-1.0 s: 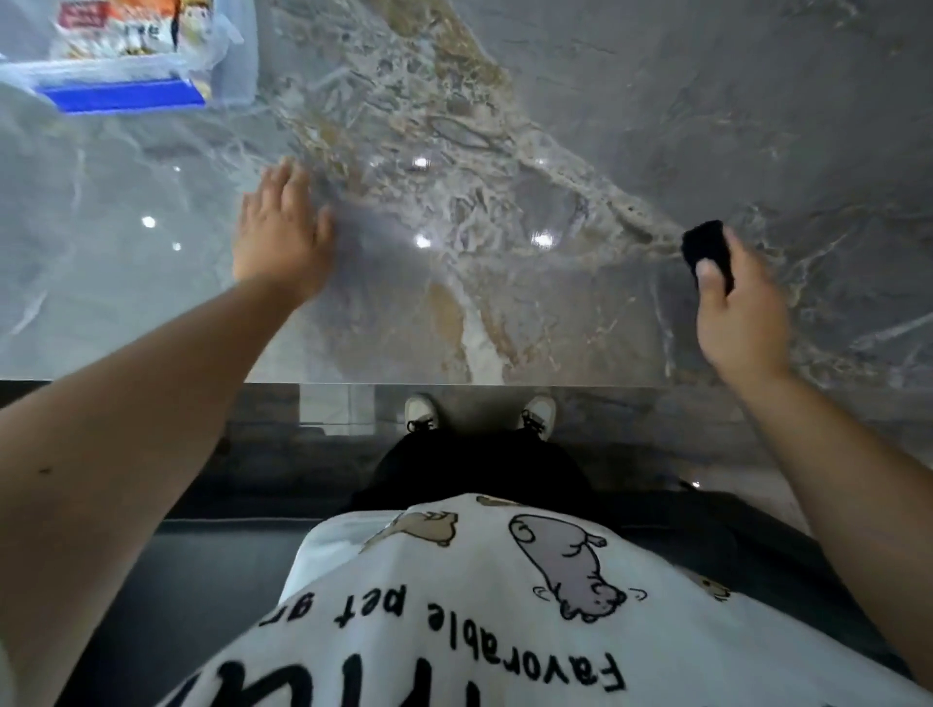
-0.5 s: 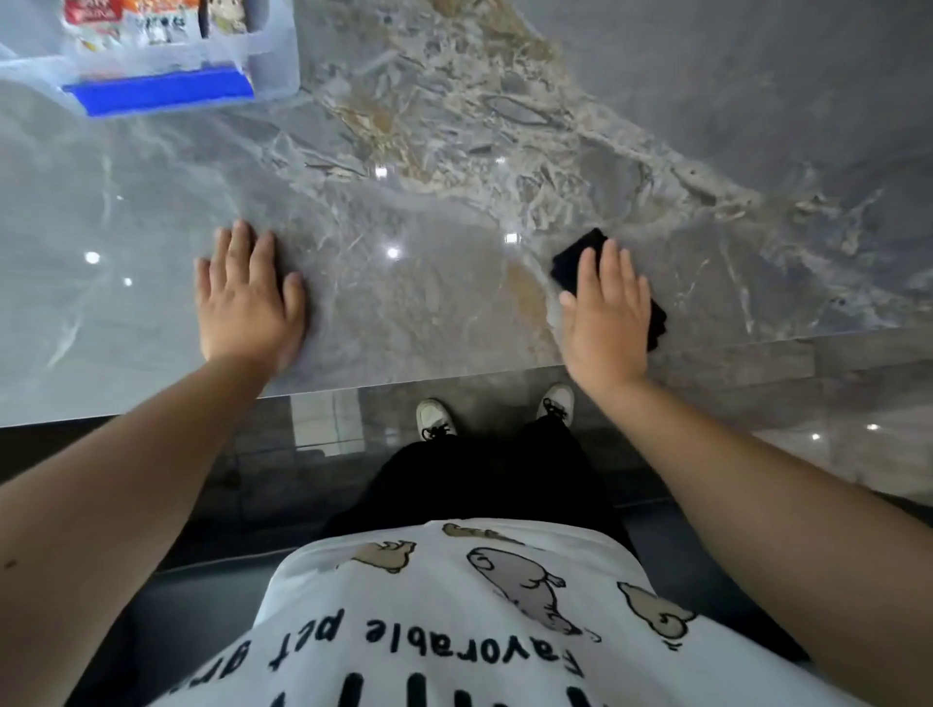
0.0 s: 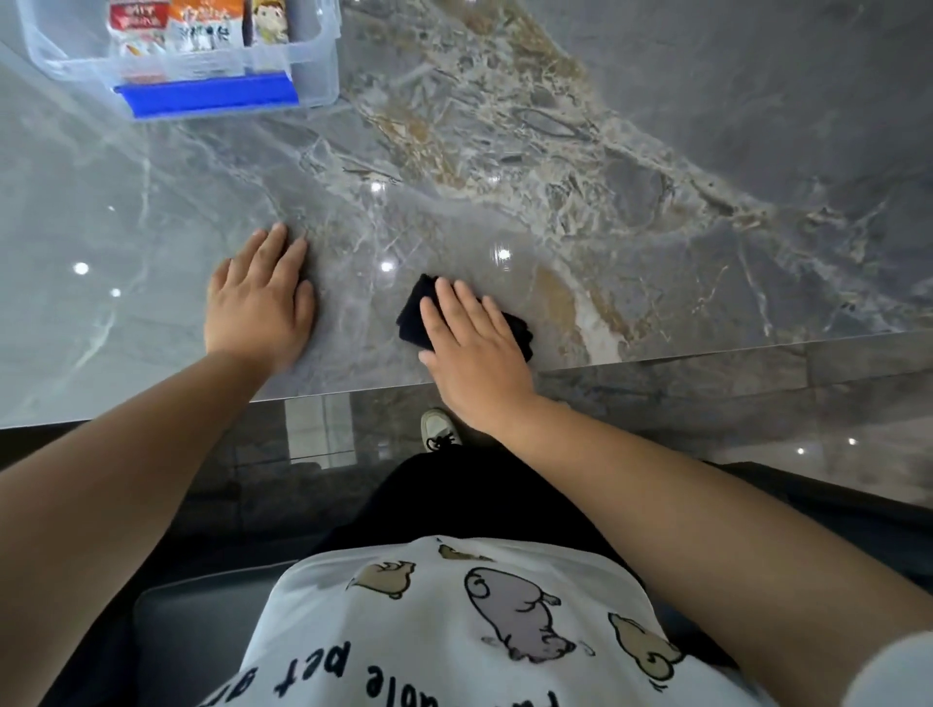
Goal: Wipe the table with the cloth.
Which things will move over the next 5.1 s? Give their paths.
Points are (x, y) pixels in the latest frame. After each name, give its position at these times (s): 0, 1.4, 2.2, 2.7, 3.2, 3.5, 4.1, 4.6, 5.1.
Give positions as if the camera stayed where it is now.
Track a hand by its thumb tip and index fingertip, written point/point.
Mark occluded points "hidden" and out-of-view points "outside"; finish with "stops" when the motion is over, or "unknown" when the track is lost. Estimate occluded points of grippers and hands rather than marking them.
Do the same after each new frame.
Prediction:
black folded cloth: (464, 324) (498, 327) (699, 287) (835, 106) (765, 290) (847, 299) (884, 227) (815, 201) (833, 205)
left hand: (307, 281)/(295, 241) (303, 285)/(294, 241) (575, 270)/(567, 223) (662, 268)/(632, 229) (661, 264)/(636, 225) (813, 264)/(796, 196) (853, 223)/(858, 207) (781, 252)/(766, 209) (797, 258)/(786, 207)
right hand: (427, 351)/(432, 302) (470, 352)/(470, 309) (710, 243)/(703, 230) (856, 73)/(862, 48) (746, 316)/(726, 289) (846, 253)/(826, 250) (923, 227)/(894, 214) (844, 262)/(840, 222) (866, 251)/(849, 218)

